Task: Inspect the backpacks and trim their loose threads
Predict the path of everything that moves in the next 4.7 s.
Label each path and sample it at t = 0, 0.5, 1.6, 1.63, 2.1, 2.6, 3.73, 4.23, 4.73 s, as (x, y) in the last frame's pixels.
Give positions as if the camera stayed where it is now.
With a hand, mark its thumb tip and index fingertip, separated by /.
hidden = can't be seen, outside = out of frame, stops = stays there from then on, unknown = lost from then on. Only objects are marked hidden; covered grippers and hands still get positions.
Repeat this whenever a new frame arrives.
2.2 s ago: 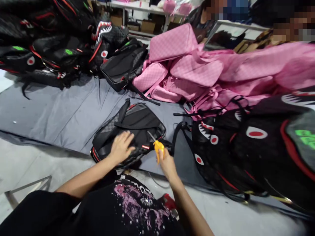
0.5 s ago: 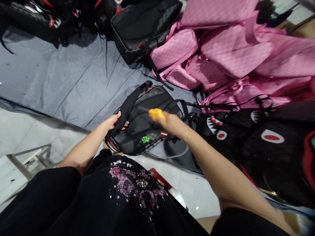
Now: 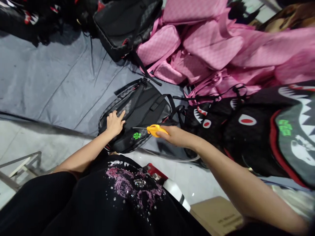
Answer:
yellow air blow gun: (156, 130) (183, 138) (144, 161) (143, 160) (132, 147) (146, 156) (130, 163) (138, 161) (134, 166)
black shark-mouth backpack: (134, 117) (136, 114) (141, 111) (142, 111) (143, 112) hidden (146, 107) (155, 107) (155, 112)
left hand: (125, 121)/(125, 111) (136, 139)/(139, 132) (112, 112)/(118, 117) (113, 112)/(118, 118) (119, 109)/(127, 118) unknown
right hand: (163, 123)/(163, 122) (191, 136)/(189, 137) (142, 165)/(143, 166) (141, 164)/(142, 165) (132, 152)/(133, 151) (143, 157)/(145, 157) (130, 165)/(131, 165) (136, 165)/(137, 161) (133, 170)/(131, 168)

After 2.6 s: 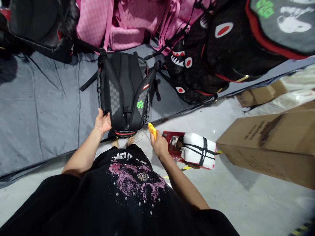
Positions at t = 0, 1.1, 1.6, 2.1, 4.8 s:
yellow air blow gun: (153, 130) (143, 145) (148, 140) (149, 145) hidden
black shark-mouth backpack: hidden (122, 89) (130, 84) (133, 88) (126, 91)
right hand: (151, 133)/(152, 132) (144, 147)/(145, 147) (148, 143)/(148, 140) (149, 149)/(147, 148) unknown

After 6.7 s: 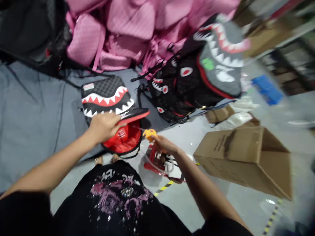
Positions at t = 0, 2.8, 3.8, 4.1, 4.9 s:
yellow air blow gun: (150, 135) (168, 128) hidden hidden (92, 126)
black shark-mouth backpack: (112, 113) (186, 79) stops
black shark-mouth backpack: (32, 36) (30, 23) (70, 143) (74, 125) (61, 122)
left hand: (125, 127)/(118, 127) (57, 65)/(37, 48) (11, 185)/(35, 168) (24, 136)/outside (50, 154)/(54, 145)
right hand: (151, 136)/(153, 141) (158, 124)/(160, 129) unknown

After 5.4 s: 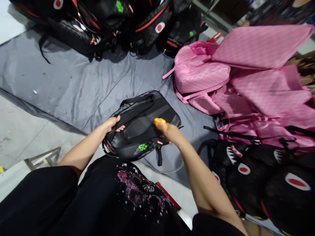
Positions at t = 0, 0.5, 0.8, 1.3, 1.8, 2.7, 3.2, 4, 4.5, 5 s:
yellow air blow gun: (160, 123) (172, 131) (176, 141) (205, 169) (188, 180) (163, 167) (169, 175) (154, 185) (166, 183) (152, 180)
black shark-mouth backpack: (140, 126) (140, 127) (144, 127) (152, 130) (159, 129) (163, 138) (165, 132) (169, 131) (185, 131) (162, 136)
left hand: (120, 117)/(123, 124) (134, 134)/(137, 124) (141, 145)/(144, 132) (147, 140)/(146, 144) (162, 146)/(160, 147) (139, 132)/(144, 139) (140, 127)/(150, 136) (152, 159)/(155, 143) (180, 149)/(179, 142) (147, 179)/(154, 164)
right hand: (151, 129)/(154, 136) (168, 131)/(168, 139) (179, 136)/(180, 142) (209, 161)/(211, 178) (189, 183)/(186, 183) (161, 169)/(160, 169) (169, 177)/(166, 177) (156, 188)/(155, 189) (166, 188)/(163, 182) (152, 183)/(149, 181)

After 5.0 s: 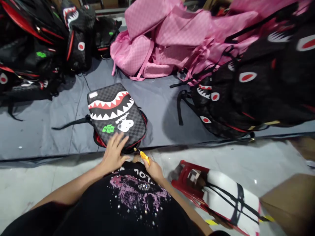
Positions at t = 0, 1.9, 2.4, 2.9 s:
yellow air blow gun: (144, 157) (154, 118) (151, 125) (149, 133)
black shark-mouth backpack: (116, 117) (124, 118) (129, 114) (130, 115)
left hand: (127, 156)/(126, 142) (122, 107)/(123, 110) (131, 107)/(132, 109) (137, 107)/(137, 110)
right hand: (144, 160)/(144, 160) (151, 125)/(155, 124) unknown

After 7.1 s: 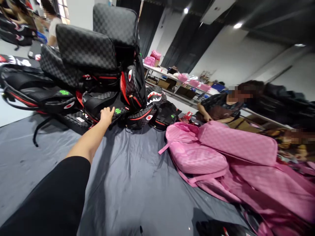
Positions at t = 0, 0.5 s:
black shark-mouth backpack: (102, 106) (106, 126)
left hand: (112, 121)/(114, 107) (116, 167)/(120, 153)

